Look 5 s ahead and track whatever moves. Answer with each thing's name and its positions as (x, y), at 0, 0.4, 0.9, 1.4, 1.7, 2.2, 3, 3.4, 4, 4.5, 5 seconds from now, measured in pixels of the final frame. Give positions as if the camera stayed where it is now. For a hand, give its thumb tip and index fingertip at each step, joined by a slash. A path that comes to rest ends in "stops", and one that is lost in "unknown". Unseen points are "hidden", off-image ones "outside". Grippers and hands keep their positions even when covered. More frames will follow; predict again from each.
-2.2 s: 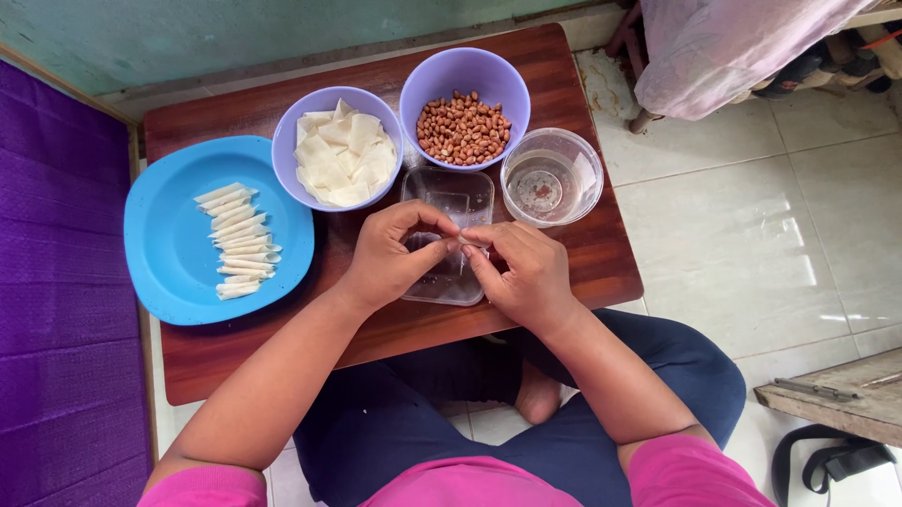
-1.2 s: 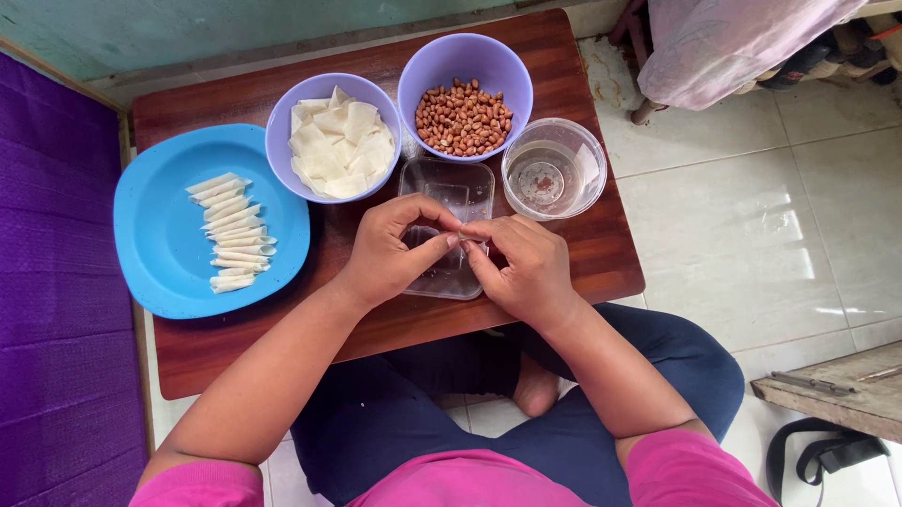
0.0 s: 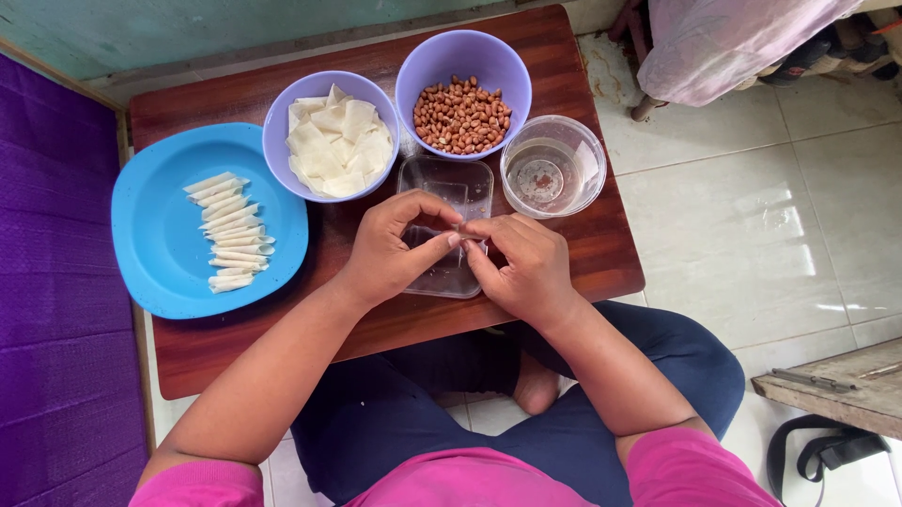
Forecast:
right hand: (468, 238)/(464, 233) (468, 235)/(462, 231) (466, 236)/(464, 234) (462, 240)/(464, 224) (463, 238)/(463, 229) (466, 237)/(467, 230) (470, 237)/(468, 233) (475, 239)/(469, 238) (478, 239)/(470, 241) (472, 240)/(473, 216) (468, 240)/(471, 218)

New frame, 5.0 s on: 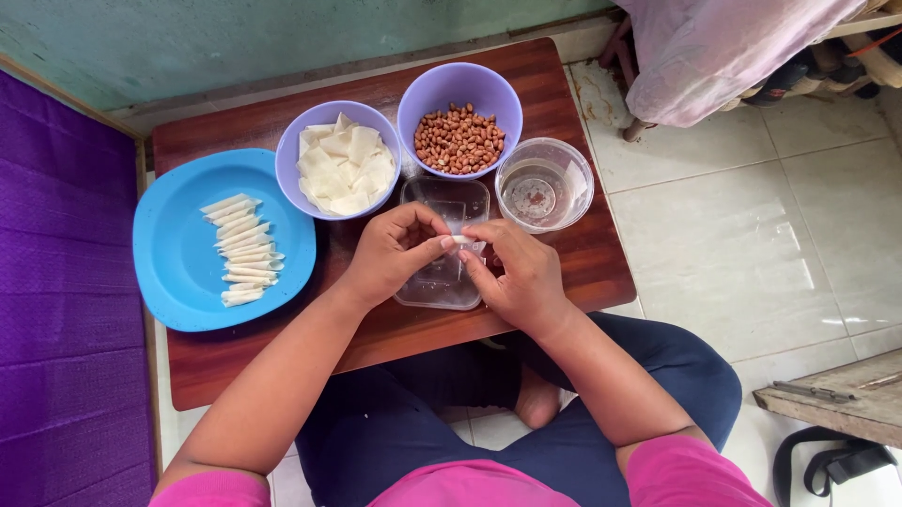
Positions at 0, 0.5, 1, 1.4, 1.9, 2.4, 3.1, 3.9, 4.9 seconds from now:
right hand: (462, 250)/(465, 229) (460, 250)/(460, 238) (458, 251)/(461, 241) (456, 256)/(461, 248) (458, 252)/(464, 251) (457, 252)/(463, 252) (456, 257)/(475, 255) (455, 256)/(464, 253) (456, 256)/(461, 250)

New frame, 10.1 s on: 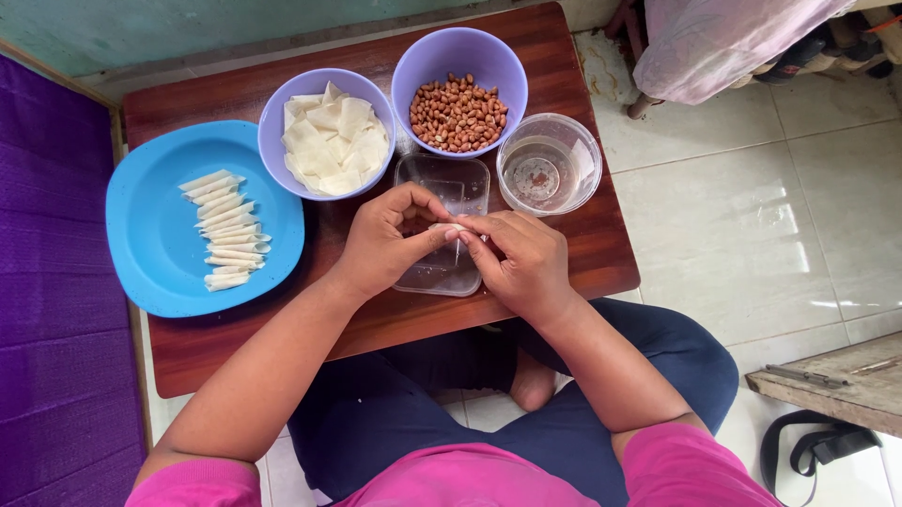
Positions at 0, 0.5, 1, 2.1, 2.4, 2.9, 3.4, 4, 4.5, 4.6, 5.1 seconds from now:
small white rolled pastry wrapper: (457, 227) (450, 226) (452, 229) (440, 242) (442, 255) (459, 285) (405, 324) (210, 249) (206, 240) (202, 250) (204, 259)
left hand: (456, 235)/(443, 218) (460, 240)/(448, 214) (455, 237)/(446, 216) (451, 254)/(443, 224) (449, 266)/(446, 245) (455, 286)/(459, 277) (400, 334)/(392, 324) (178, 200)/(163, 194) (149, 189)/(141, 185) (159, 207)/(159, 203) (185, 274)/(188, 261)
right hand: (465, 231)/(460, 224) (466, 230)/(467, 228) (460, 237)/(461, 232) (455, 249)/(451, 246) (453, 262)/(450, 261) (466, 293)/(469, 287) (417, 318)/(419, 316) (228, 247)/(225, 246) (213, 233)/(207, 233) (214, 242)/(207, 240) (212, 256)/(213, 254)

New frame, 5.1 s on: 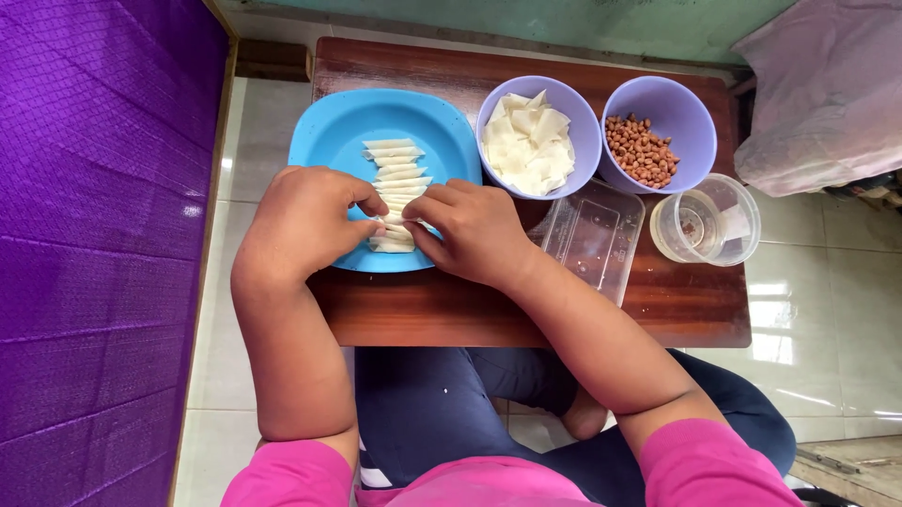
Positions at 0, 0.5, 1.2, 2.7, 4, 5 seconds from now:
left hand: (364, 228)/(371, 217) (363, 230)/(370, 220) (359, 229)/(372, 209) (364, 220)/(369, 214) (511, 276)/(508, 251) (587, 324)/(597, 280)
right hand: (411, 220)/(414, 219) (401, 216)/(408, 222) (409, 234)/(411, 231) (407, 227)/(407, 224) (648, 287)/(641, 272) (628, 292)/(632, 283)

